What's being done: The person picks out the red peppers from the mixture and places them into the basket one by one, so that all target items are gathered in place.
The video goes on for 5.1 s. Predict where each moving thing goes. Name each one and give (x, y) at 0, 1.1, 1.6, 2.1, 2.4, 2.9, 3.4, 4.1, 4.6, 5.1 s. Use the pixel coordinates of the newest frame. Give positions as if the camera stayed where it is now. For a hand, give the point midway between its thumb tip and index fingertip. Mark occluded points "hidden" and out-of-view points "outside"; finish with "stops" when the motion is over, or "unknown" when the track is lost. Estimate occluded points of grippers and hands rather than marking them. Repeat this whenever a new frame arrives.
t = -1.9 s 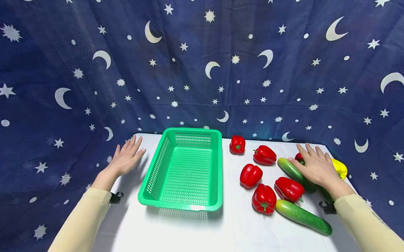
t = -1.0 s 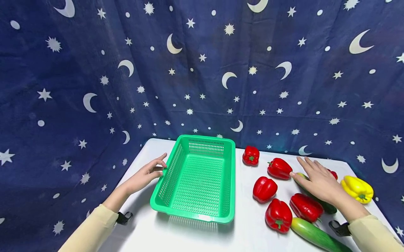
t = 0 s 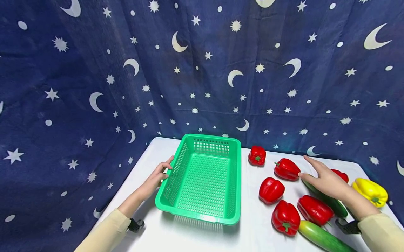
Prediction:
red bell pepper: (257, 156) (257, 156) (257, 156) (255, 155) (255, 155) (257, 154) (258, 147) (229, 138) (207, 139) (198, 141)
right hand: (305, 167) (287, 153) (264, 150) (260, 153) (259, 153) (258, 153) (259, 145) (231, 136) (209, 137) (199, 140)

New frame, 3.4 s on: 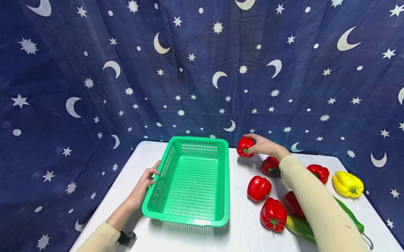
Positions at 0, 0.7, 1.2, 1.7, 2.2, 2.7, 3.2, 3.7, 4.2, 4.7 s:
red bell pepper: (246, 147) (219, 139) (197, 141) (187, 144) (183, 149) (182, 158) stops
right hand: (247, 145) (220, 137) (198, 139) (188, 142) (184, 147) (183, 156) (184, 159) (184, 159) stops

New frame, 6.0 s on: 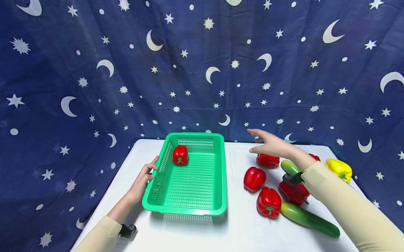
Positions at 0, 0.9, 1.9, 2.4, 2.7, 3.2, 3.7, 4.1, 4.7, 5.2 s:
red bell pepper: (268, 160) (268, 158) (263, 157) (262, 157) (260, 158) (260, 158) (259, 158) (259, 157) (258, 153) (255, 144)
right hand: (250, 141) (272, 154) (266, 153) (262, 154) (260, 154) (261, 155) (262, 156) (262, 157) (260, 152) (256, 143)

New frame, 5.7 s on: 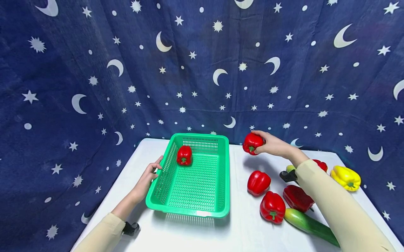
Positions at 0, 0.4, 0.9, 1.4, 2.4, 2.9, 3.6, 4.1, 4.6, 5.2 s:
red bell pepper: (253, 143) (243, 142) (229, 142) (214, 143) (198, 144) (200, 149) (201, 156) stops
right hand: (255, 143) (245, 141) (231, 141) (216, 142) (200, 143) (202, 148) (203, 155) stops

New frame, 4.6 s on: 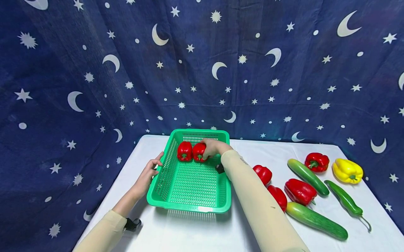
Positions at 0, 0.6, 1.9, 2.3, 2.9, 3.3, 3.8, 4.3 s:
right hand: (202, 152) (202, 151) (204, 147) (207, 141) (224, 139) (250, 136) (282, 143) (314, 150)

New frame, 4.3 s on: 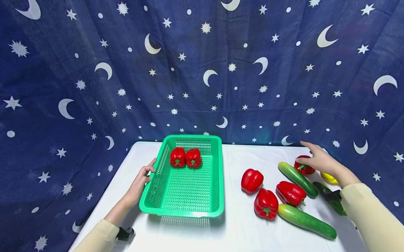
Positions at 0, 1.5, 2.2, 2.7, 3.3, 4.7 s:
red bell pepper: (305, 165) (303, 164) (303, 163) (302, 163) (302, 163) (261, 146)
right hand: (301, 152) (310, 163) (309, 164) (309, 163) (308, 162) (264, 143)

